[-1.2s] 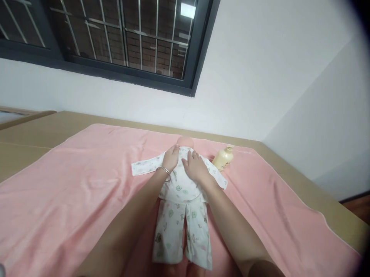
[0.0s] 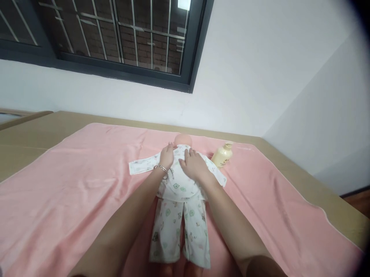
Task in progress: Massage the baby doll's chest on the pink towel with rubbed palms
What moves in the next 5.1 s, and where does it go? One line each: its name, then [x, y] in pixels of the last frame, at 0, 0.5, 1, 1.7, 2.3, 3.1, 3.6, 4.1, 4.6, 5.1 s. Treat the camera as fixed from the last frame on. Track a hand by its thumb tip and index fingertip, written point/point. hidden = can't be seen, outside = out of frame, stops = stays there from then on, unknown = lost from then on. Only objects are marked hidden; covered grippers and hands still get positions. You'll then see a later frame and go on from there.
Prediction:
left hand: [170, 139]/[178, 146] [177, 148]/[179, 148] [181, 152]/[179, 147] [182, 158]/[182, 155] [181, 161]/[182, 153] [179, 149]/[175, 150] [179, 149]/[175, 150] [181, 155]/[177, 151] [180, 150]/[176, 151] [184, 164]/[180, 166]
right hand: [180, 159]/[185, 149] [187, 152]/[190, 150] [188, 150]/[190, 148] [186, 159]/[185, 157] [186, 163]/[186, 152] [188, 151]/[190, 148] [188, 151]/[190, 148] [188, 154]/[188, 157] [192, 150]/[190, 151] [185, 164]/[183, 160]

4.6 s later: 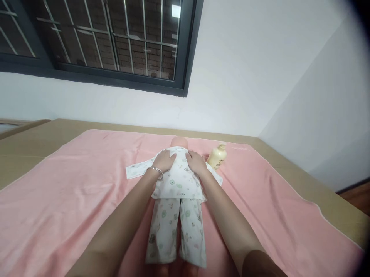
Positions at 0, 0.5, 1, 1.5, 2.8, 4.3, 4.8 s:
left hand: [176, 153]/[172, 154] [179, 167]/[176, 169] [177, 154]/[170, 151] [181, 168]/[182, 168] [179, 158]/[174, 151] [177, 155]/[171, 149] [177, 172]/[184, 164]
right hand: [188, 153]/[186, 154] [181, 167]/[179, 163] [186, 153]/[188, 152] [182, 170]/[180, 162] [184, 155]/[187, 153] [185, 153]/[186, 152] [181, 169]/[179, 162]

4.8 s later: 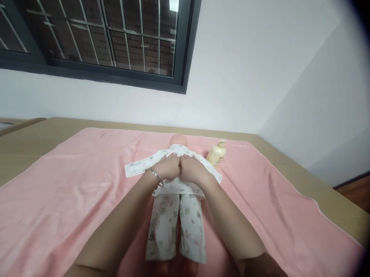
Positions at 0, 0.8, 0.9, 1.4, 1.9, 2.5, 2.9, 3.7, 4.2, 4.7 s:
left hand: [176, 169]/[183, 161] [178, 152]/[175, 149] [178, 152]/[175, 149] [178, 153]/[174, 148] [177, 153]/[177, 148] [165, 143]/[170, 142] [168, 145]/[173, 144] [173, 142]/[176, 151] [173, 140]/[177, 144] [188, 138]/[199, 142]
right hand: [180, 167]/[178, 160] [181, 153]/[183, 148] [181, 153]/[183, 149] [181, 154]/[183, 149] [181, 153]/[183, 148] [175, 157]/[177, 147] [174, 158]/[176, 149] [174, 155]/[175, 151] [175, 155]/[177, 145] [222, 143]/[220, 134]

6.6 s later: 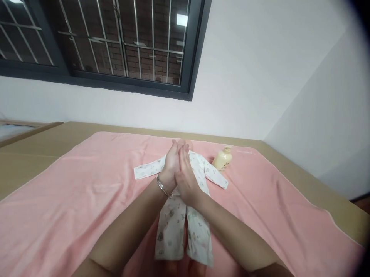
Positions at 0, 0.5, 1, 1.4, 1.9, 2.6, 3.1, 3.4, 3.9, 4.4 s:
left hand: [175, 141]/[187, 140] [185, 144]/[195, 141] unknown
right hand: [177, 167]/[181, 146] [187, 166]/[190, 140] [182, 172]/[177, 146] [176, 162]/[175, 151] [184, 159]/[190, 152] [175, 166]/[174, 156] [176, 168]/[178, 155] [180, 158]/[182, 151] [185, 159]/[191, 154] [185, 158]/[187, 151]

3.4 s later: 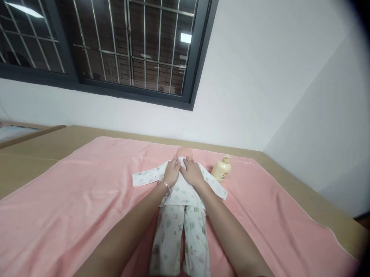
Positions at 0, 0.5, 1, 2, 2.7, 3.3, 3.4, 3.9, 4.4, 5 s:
left hand: [179, 160]/[181, 157] [184, 167]/[184, 163] [183, 165]/[181, 162] [182, 173]/[183, 169] unknown
right hand: [180, 166]/[182, 159] [185, 167]/[191, 163] [185, 166]/[187, 160] [185, 171]/[184, 169] [188, 167]/[191, 160] [188, 168]/[187, 162] [189, 166]/[190, 160] [187, 174]/[186, 165] [186, 167]/[188, 161] [187, 167]/[188, 161]

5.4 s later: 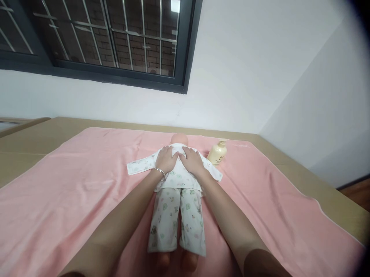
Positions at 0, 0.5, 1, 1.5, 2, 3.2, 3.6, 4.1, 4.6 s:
left hand: [177, 152]/[172, 147] [178, 155]/[175, 148] [178, 152]/[173, 147] [180, 159]/[182, 156] [177, 154]/[176, 148] [179, 152]/[176, 147] [179, 153]/[176, 147] [178, 158]/[177, 148] [181, 159]/[182, 149]
right hand: [181, 153]/[182, 147] [182, 156]/[184, 151] [183, 152]/[183, 146] [181, 162]/[178, 155] [182, 155]/[181, 148] [182, 152]/[183, 146] [182, 153]/[182, 146] [170, 156]/[169, 148] [178, 151]/[175, 148]

